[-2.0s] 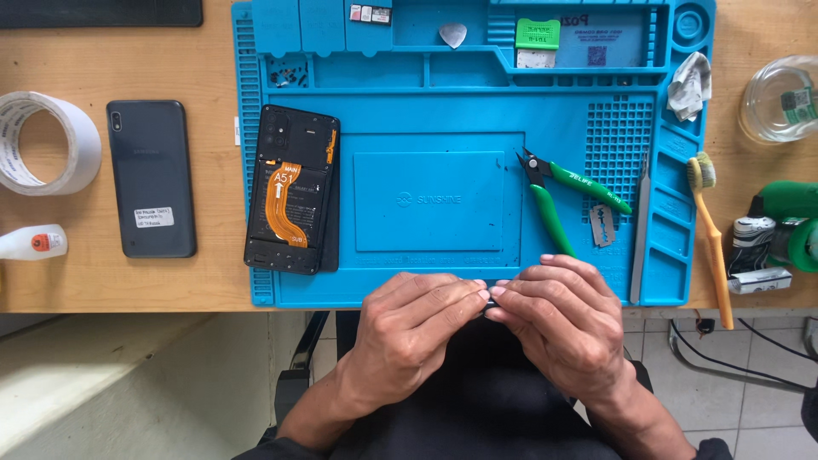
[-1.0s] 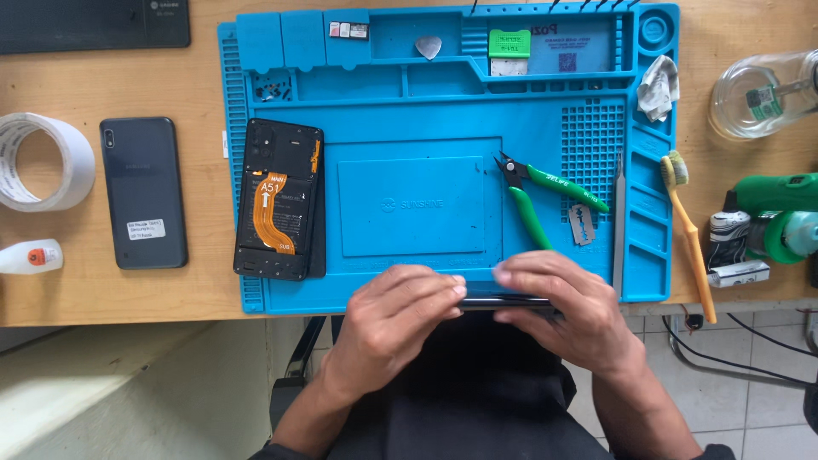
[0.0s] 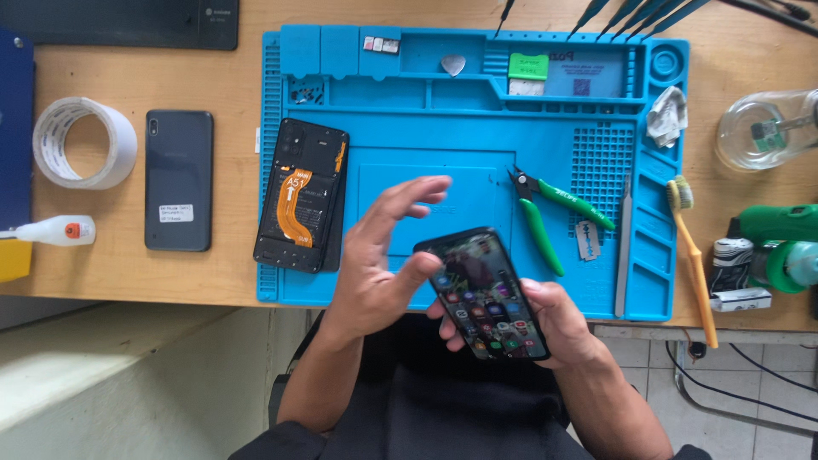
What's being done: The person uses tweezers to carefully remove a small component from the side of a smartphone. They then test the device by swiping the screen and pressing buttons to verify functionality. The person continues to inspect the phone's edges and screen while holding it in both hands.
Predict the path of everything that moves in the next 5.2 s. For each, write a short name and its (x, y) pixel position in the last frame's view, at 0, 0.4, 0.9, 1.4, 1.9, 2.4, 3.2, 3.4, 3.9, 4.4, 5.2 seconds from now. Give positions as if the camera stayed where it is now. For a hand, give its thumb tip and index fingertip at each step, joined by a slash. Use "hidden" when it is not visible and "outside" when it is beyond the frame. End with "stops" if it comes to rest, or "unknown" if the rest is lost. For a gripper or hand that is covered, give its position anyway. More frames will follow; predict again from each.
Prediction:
black smartphone with working screen: (483, 295) (534, 249) (531, 251) (529, 250) (520, 255) (528, 264) (532, 267) (533, 269) (532, 271) (537, 273) (539, 277)
left hand: (431, 264)/(438, 183) (438, 247)/(443, 213) (443, 250)/(446, 217) (450, 256)/(451, 220) (455, 258)/(453, 221) (457, 260)/(453, 221) stops
right hand: (525, 280)/(443, 278) (587, 240)/(509, 209) (584, 244)/(510, 209) (578, 244)/(502, 211) (568, 251)/(495, 216) (582, 250)/(501, 214) (580, 251)/(499, 216) (592, 242)/(498, 215) (593, 236)/(503, 217) (597, 238)/(508, 216) (590, 239)/(511, 220)

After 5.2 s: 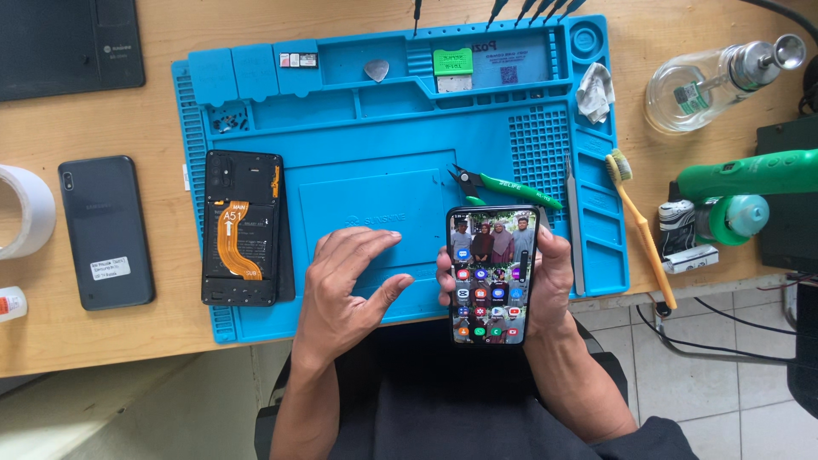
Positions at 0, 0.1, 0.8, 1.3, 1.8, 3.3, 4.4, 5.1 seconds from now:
black smartphone with working screen: (492, 275) (491, 276) (492, 275) (475, 274) (511, 250) (467, 257) (475, 267) (483, 272)
left hand: (410, 276)/(401, 237) (410, 276)/(401, 237) (410, 275)/(401, 237) (404, 275)/(392, 229) (419, 325)/(428, 259) (489, 361)/(439, 257) (498, 369)/(451, 272) (495, 372)/(448, 272)
right hand: (534, 230)/(457, 222) (538, 230)/(456, 224) (535, 234)/(457, 223) (513, 233)/(447, 224) (572, 224)/(529, 195) (513, 240)/(437, 197) (528, 238)/(444, 204) (540, 225)/(453, 207)

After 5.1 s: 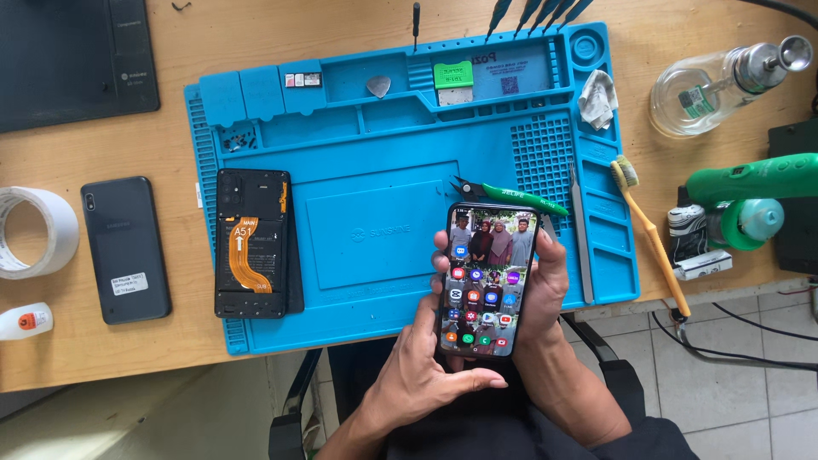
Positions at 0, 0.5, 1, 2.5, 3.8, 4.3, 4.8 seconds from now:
black smartphone with working screen: (487, 281) (476, 280) (467, 286) (479, 290) (402, 291) (397, 304) (422, 305)
left hand: (501, 381)/(453, 281) (501, 385)/(458, 282) (500, 384)/(451, 276) (499, 382)/(459, 283) (362, 301)/(326, 260) (359, 296)/(320, 267) (396, 290)/(351, 261)
right hand: (542, 234)/(455, 218) (525, 245)/(444, 215) (514, 284)/(448, 222) (525, 282)/(449, 224) (476, 313)/(473, 291) (483, 331)/(465, 318) (496, 337)/(474, 321)

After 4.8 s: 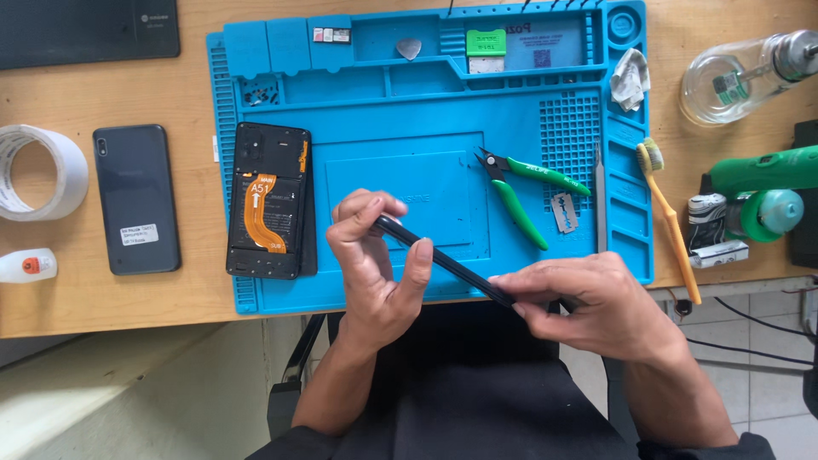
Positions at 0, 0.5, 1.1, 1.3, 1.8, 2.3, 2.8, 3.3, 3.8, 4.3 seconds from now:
black smartphone with working screen: (447, 263) (469, 286) (487, 298) (492, 289) (460, 270) (481, 280) (422, 248) (431, 244) (427, 245) (412, 246)
left hand: (425, 244)/(383, 209) (514, 313)/(461, 284) (508, 306)/(508, 313) (527, 314)/(454, 219) (494, 274)/(506, 264) (505, 309)/(447, 188) (401, 219)/(375, 176) (413, 218)/(386, 181) (411, 219)/(384, 182) (409, 226)/(379, 186)
right hand: (516, 303)/(496, 285) (501, 303)/(498, 297) (517, 328)/(521, 328) (541, 307)/(559, 331) (523, 321)/(521, 296) (535, 308)/(529, 293) (491, 303)/(489, 299) (498, 301)/(496, 293) (498, 294)/(515, 307) (455, 273)/(491, 287)

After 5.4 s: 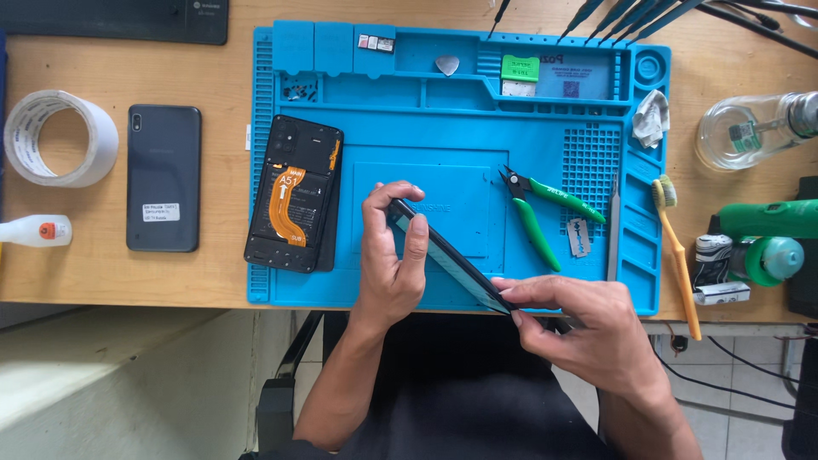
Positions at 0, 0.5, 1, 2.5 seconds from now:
black smartphone with working screen: (452, 261) (452, 257) (444, 232) (526, 257)
left hand: (421, 223)/(414, 192) (419, 218)/(409, 186) (478, 257)/(420, 178) (552, 300)/(520, 203)
right hand: (515, 315)/(503, 294) (495, 321)/(494, 279) (502, 288)/(494, 262) (567, 292)/(575, 266)

